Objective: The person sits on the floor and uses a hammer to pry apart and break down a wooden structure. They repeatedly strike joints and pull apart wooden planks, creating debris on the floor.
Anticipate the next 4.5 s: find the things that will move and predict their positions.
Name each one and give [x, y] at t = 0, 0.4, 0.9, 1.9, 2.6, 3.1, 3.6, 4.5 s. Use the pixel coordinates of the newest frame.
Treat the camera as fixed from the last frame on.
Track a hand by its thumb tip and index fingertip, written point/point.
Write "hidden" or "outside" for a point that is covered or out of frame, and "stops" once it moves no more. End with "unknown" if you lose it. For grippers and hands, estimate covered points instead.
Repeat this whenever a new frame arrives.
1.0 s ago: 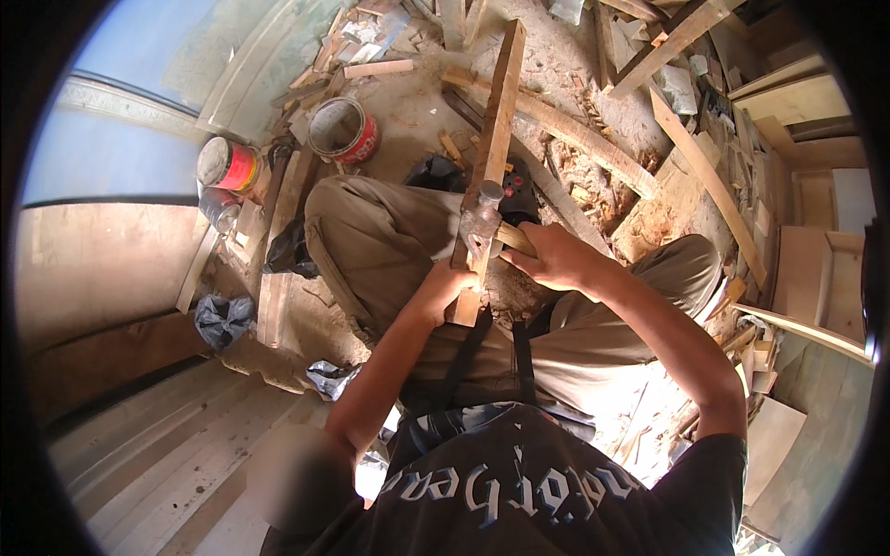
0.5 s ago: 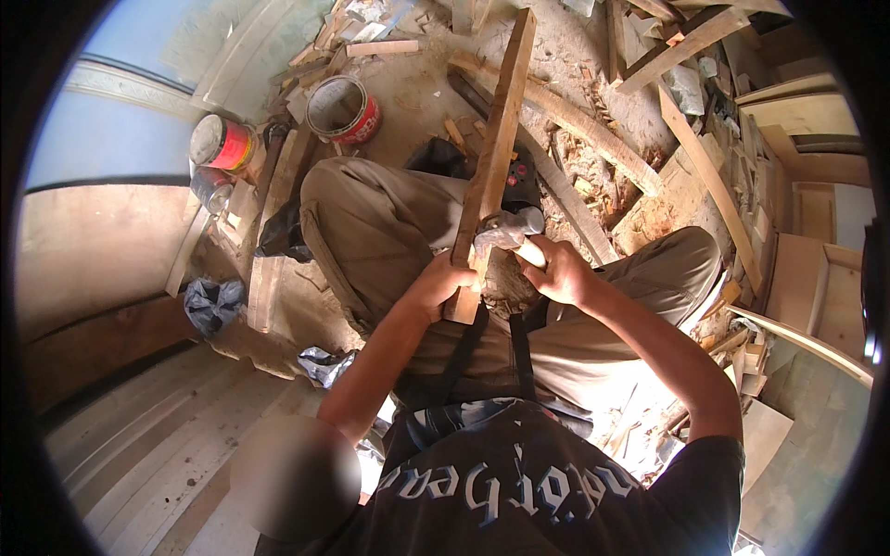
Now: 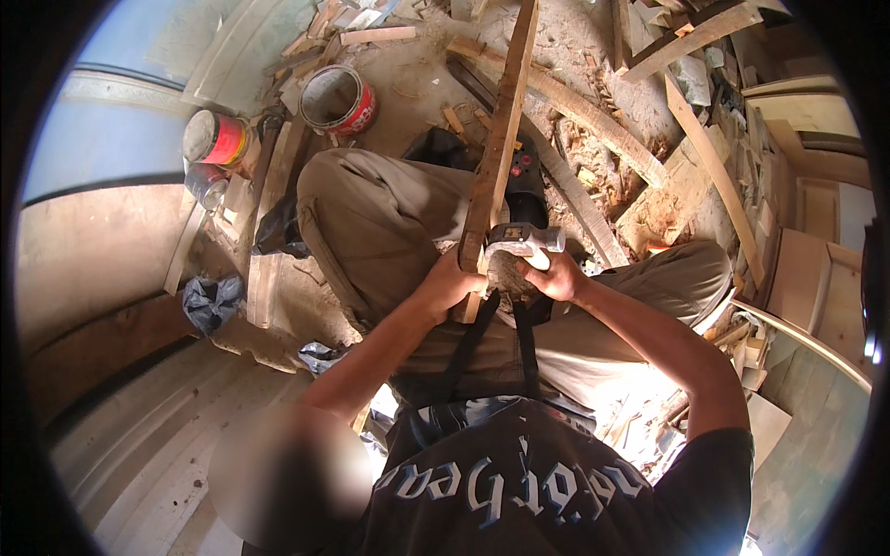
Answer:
claw hammer with wooden handle: [533, 250] [534, 256] [543, 243] [543, 253] [542, 260] [568, 233] [552, 230] [559, 226]
long straight wooden plank: [501, 139] [491, 142] [494, 138] [489, 149] [490, 161] [521, 149] [527, 149] [527, 152]
left hand: [488, 283]/[490, 260] [489, 283]/[488, 254] [496, 275]/[496, 259] [487, 277]/[490, 264] [500, 282]/[485, 252] [530, 272]/[530, 261] [522, 270]/[521, 254] [524, 270]/[532, 252]
right hand: [523, 265]/[514, 248] [515, 268]/[507, 254] [525, 259]/[525, 249] [539, 265]/[530, 248] [524, 274]/[514, 259] [588, 243]/[592, 223] [576, 251]/[586, 211] [587, 207]/[608, 213]

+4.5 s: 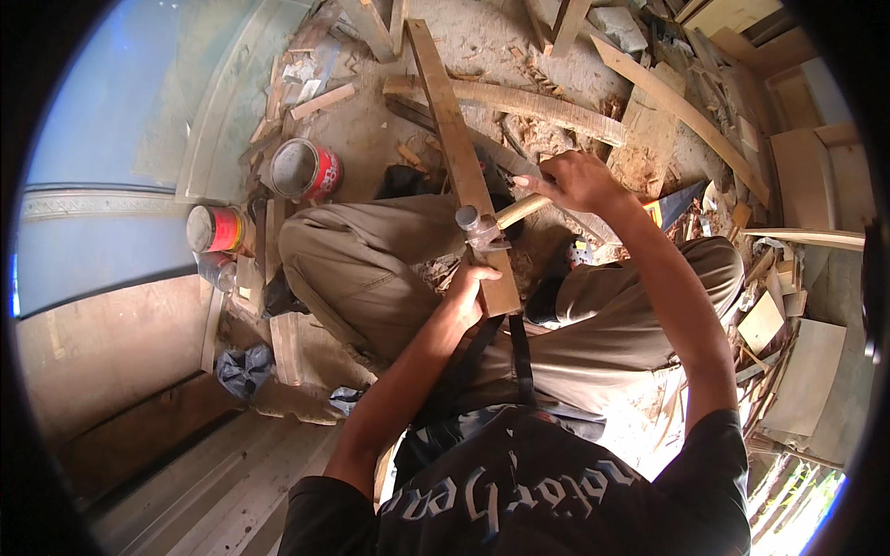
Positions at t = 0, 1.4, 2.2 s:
claw hammer with wooden handle: [509, 215] [485, 212] [576, 205]
long straight wooden plank: [462, 160] [452, 161] [510, 133]
left hand: [495, 268]/[501, 250] [444, 237]/[487, 249] [482, 232]/[496, 241]
right hand: [524, 186]/[557, 186] [524, 208]/[538, 182] [607, 189]/[609, 184]

